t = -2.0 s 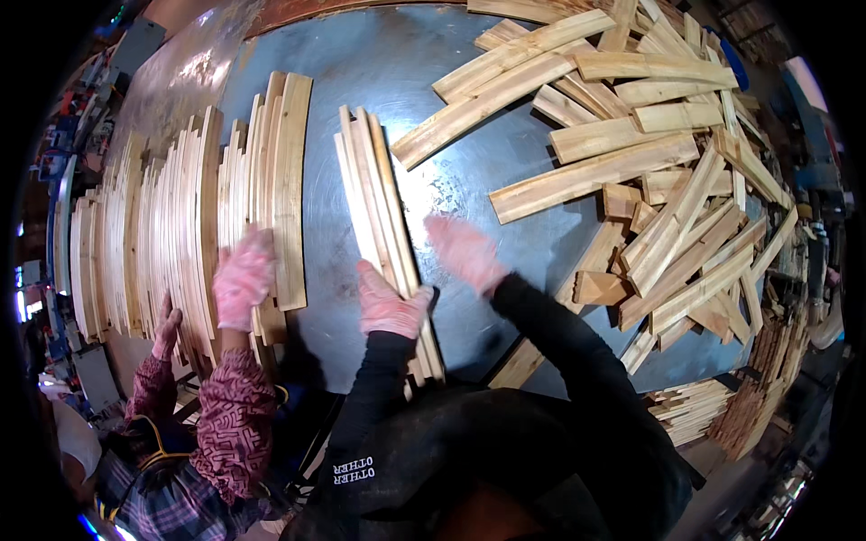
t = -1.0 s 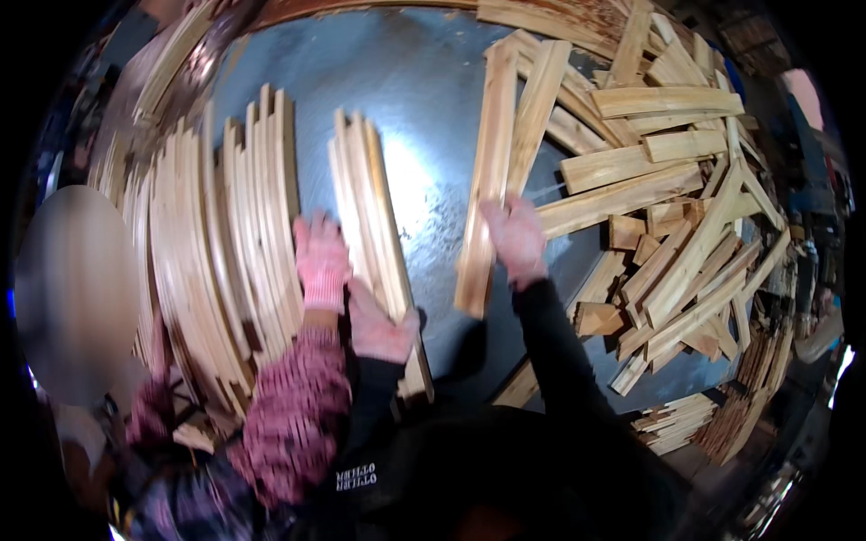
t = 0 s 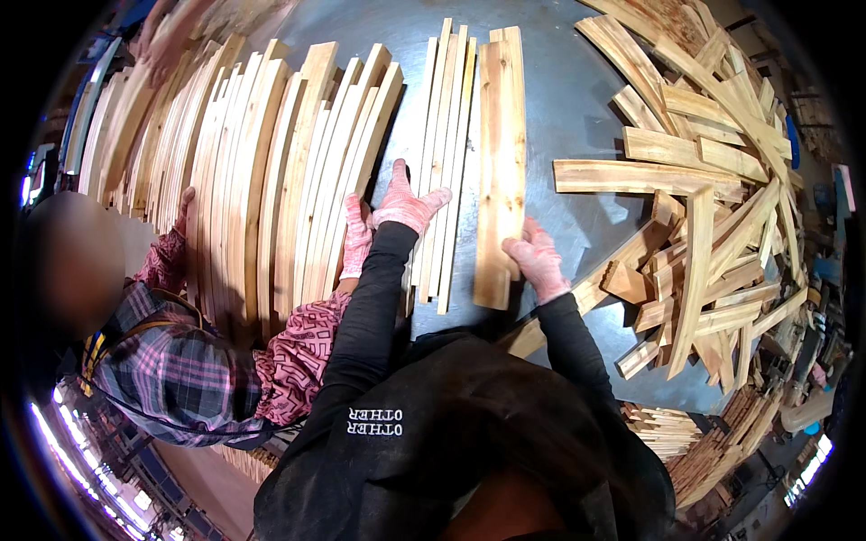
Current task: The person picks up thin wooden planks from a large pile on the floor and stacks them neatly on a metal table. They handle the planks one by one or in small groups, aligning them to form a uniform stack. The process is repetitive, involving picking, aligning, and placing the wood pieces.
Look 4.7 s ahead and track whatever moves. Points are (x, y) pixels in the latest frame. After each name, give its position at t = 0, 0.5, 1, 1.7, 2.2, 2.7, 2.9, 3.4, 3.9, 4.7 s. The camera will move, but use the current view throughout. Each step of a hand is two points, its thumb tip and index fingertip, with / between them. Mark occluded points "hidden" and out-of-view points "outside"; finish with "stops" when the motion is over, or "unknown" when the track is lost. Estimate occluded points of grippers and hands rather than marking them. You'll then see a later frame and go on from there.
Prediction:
small bundle of pale planks: (441, 160) (471, 166) (439, 162) (400, 176) (307, 166) (212, 149) (202, 183) stops
honey-colored wooden plank: (492, 176) (526, 168) (526, 168) (526, 168) (526, 168) (526, 168) (526, 168) (526, 132) (399, 177) (297, 193)
pale wooden plank: (511, 151) (586, 192) hidden hidden hidden hidden hidden hidden hidden hidden
brown-stained wooden plank: hidden hidden hidden (382, 168) (304, 154) (169, 216) (164, 224) (256, 187) (291, 179) (276, 179)
left hand: (447, 194)/(391, 160) (500, 201)/(435, 155) (454, 227)/(403, 176) (402, 218)/(386, 209) (306, 205)/(314, 193) (159, 273)/(181, 262) (159, 288)/(183, 270) (257, 240)/(284, 225) (308, 228)/(314, 220) (286, 240)/(285, 231)
right hand: (508, 239)/(507, 214) (581, 282)/(594, 254) (434, 275)/(446, 238) (400, 255)/(432, 203) (305, 240)/(328, 199) (208, 231)/(229, 192) (205, 220)/(231, 188) (501, 202)/(547, 180) (383, 179)/(408, 174) (276, 227)/(317, 176)

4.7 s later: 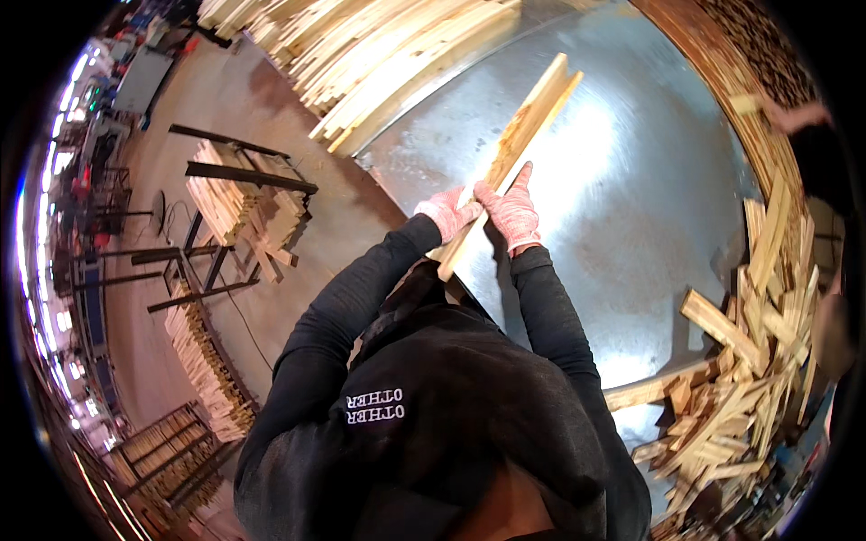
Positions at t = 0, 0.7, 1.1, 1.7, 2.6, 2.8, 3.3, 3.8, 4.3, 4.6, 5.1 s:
brown-stained wooden plank: (506, 146) (326, 147) (212, 140) hidden hidden hidden hidden hidden hidden hidden hidden
few brown-streaked planks: hidden hidden hidden hidden hidden hidden (732, 413) (731, 381) (805, 363) (702, 356) (654, 308)
left hand: (479, 206)/(471, 194) (296, 164)/(295, 133) (193, 238)/(186, 225) (228, 244)/(228, 244) (518, 234)/(534, 201) (636, 287)/(652, 253) (698, 390)/(709, 378) (731, 394)/(745, 399) (791, 388)/(801, 361) (738, 279)/(726, 293) (639, 334)/(625, 311)
right hand: (474, 187)/(527, 169) (381, 138)/(365, 125) (402, 56)/(420, 26) (458, 112)/(471, 114) (590, 352)/(610, 350) (640, 411)/(652, 422) (667, 473)/(673, 492) (648, 471)/(665, 480) (691, 448)/(733, 436) (663, 432)/(661, 400) (638, 380)/(629, 376)

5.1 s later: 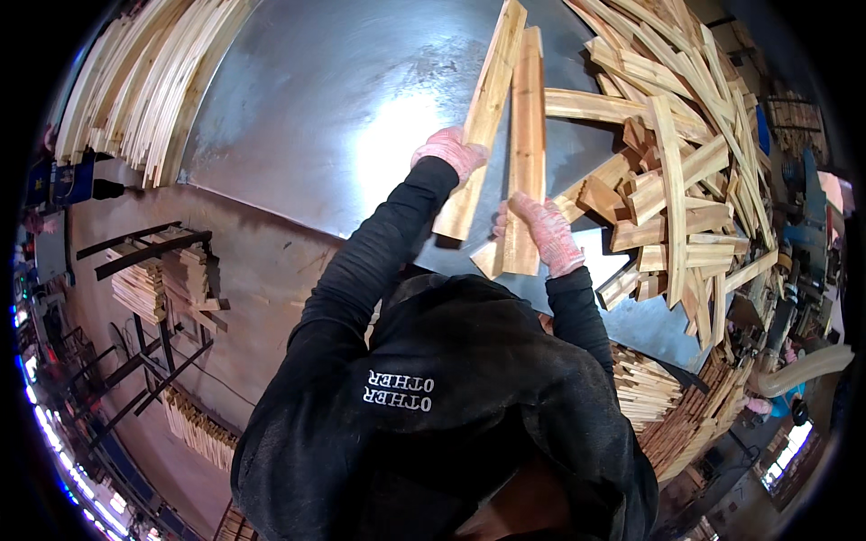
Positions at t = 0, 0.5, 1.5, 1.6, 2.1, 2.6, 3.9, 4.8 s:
few brown-streaked planks: (484, 119) (344, 79) (320, 145) stops
reddish wooden plank: (525, 151) (416, 186) hidden hidden hidden hidden hidden hidden
bundle of light knotty planks: hidden hidden (688, 191) (689, 188) (662, 192) (517, 174) (398, 134) (400, 117)
handful of pale planks: hidden hidden (672, 267) (669, 261) (663, 222) (615, 185) (504, 134) hidden
left hand: (483, 153)/(460, 144) (289, 153)/(280, 149) (632, 207)/(631, 147) (649, 208)/(653, 146) (594, 241)/(589, 211) (486, 220)/(513, 208) (393, 221)/(367, 197) (437, 217)/(372, 171)
right hand: (518, 198)/(510, 202) (527, 164)/(512, 153) (674, 238)/(698, 267) (669, 236)/(692, 269) (643, 203)/(679, 228) (605, 200)/(614, 174) (477, 155)/(499, 123) (433, 125)/(443, 138)

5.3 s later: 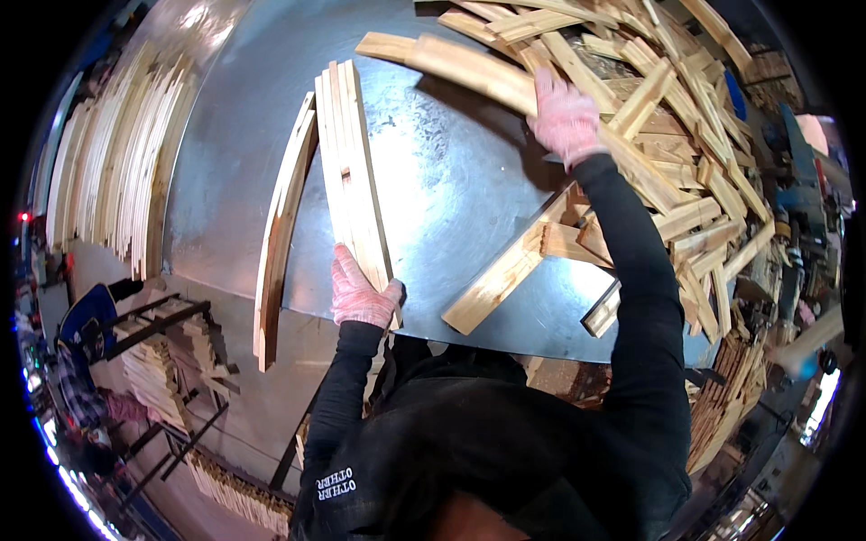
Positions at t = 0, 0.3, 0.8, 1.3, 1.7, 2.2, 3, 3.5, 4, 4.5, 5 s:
bundle of light knotty planks: (355, 187) (351, 190) (347, 176) (362, 185) (354, 211) (354, 211) (354, 211) (354, 211) (370, 213) (364, 241) (329, 222)
pair of long planks: (521, 92) (472, 87) (420, 189) (371, 192) (379, 212) (379, 212) (379, 212) (379, 212) hidden hidden hidden
long knotty plank: (514, 264) (514, 264) (514, 264) (514, 264) (527, 249) (507, 331) (491, 173) (439, 220) hidden hidden hidden
pair of tan planks: hidden hidden hidden (646, 272) (648, 276) (715, 269) (524, 281) (452, 216) (408, 213) (439, 199) (480, 204)
yellowish wooden plank: hidden hidden hidden hidden hidden hidden hidden hidden (379, 207) (390, 214) (385, 188)
left hand: (393, 283)/(333, 247) (393, 287)/(334, 250) (391, 246)/(326, 213) (368, 278)/(320, 231) (478, 305)/(463, 249) (440, 384)/(456, 369) (456, 283)/(431, 236) (466, 277)/(425, 262) (351, 288)/(317, 279) (405, 245)/(393, 218) (377, 229)/(362, 221)
right hand: (539, 118)/(540, 74) (526, 136)/(525, 102) (402, 159)/(418, 174) (603, 287)/(632, 239) (601, 254)/(610, 220) (760, 226)/(759, 172) (522, 272)/(529, 251) (433, 234)/(455, 203) (370, 238)/(425, 182) (422, 224)/(471, 179) (477, 226)/(501, 184)

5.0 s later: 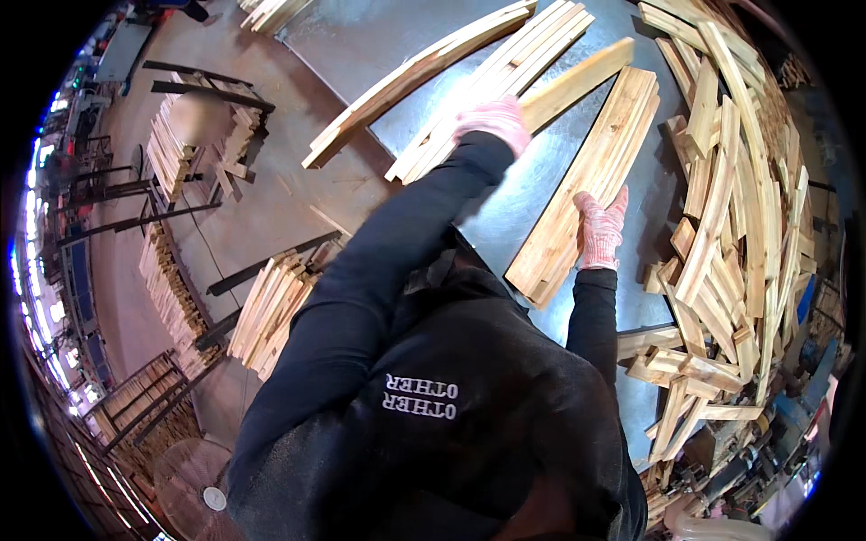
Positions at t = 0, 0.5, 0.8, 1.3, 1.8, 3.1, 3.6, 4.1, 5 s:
few brown-streaked planks: (406, 78) (406, 78) (413, 37) (481, 20) outside (137, 135) (160, 102) hidden hidden
bundle of light knotty planks: (480, 88) (480, 88) (480, 88) (510, 96) (516, 107) (583, 70) (583, 70) (583, 70) (465, 12)
pair of tan planks: (593, 183) (578, 167) (549, 135) (539, 122) (536, 127) hidden hidden hidden hidden
yellowish wooden plank: (541, 105) (373, 17) (441, 51) (479, 45) (417, 5) (155, 151) hidden hidden hidden
left hand: (510, 128)/(500, 115) (348, 50)/(331, 42) (379, 99)/(368, 78) (436, 119)/(419, 87) (398, 91)/(373, 68) (175, 150)/(172, 162) (196, 110)/(196, 118) (374, 49)/(387, 32) outside
right hand: (580, 195)/(617, 183) (557, 173)/(603, 173) (525, 134)/(581, 140) (517, 112)/(562, 118) (569, 102)/(592, 109) (381, 3)/outside (329, 33)/(343, 7) (581, 128)/(604, 156) (475, 24)/(510, 11)

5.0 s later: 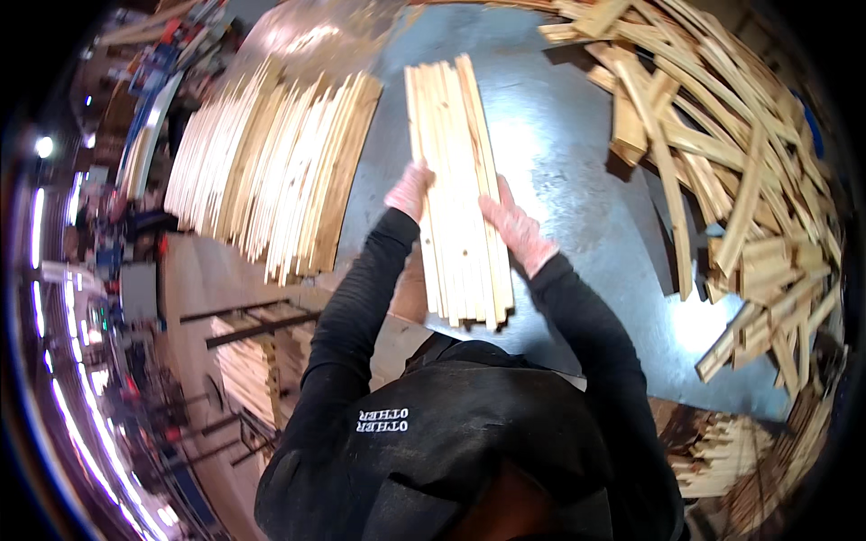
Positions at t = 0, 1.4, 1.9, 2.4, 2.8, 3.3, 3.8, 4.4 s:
bundle of light knotty planks: (457, 192) (362, 199) stops
thin pale plank: hidden (616, 97) (562, 188) (505, 258) (418, 195) (386, 211) stops
long streaked plank: hidden (677, 113) (669, 186) (620, 235) stops
handful of long planks: hidden (725, 239) (741, 221) (628, 200) (600, 151) (656, 230) (584, 209) (547, 219)
few golden planks: hidden (598, 149) (598, 149) (598, 149) (598, 149) (609, 116) (517, 194) (499, 206)
left hand: (415, 163)/(422, 160) (624, 117)/(620, 124) (576, 257)/(572, 255) (471, 344)/(464, 314) (425, 316)/(406, 282) (574, 180)/(548, 142) (497, 236)/(510, 236) (519, 272)/(514, 244)
right hand: (478, 208)/(491, 170) (729, 262)/(725, 257) (729, 214)/(757, 217) (613, 243)/(636, 211) (580, 169)/(629, 143) (640, 287)/(657, 251) (578, 223)/(577, 200) (546, 228)/(541, 226)

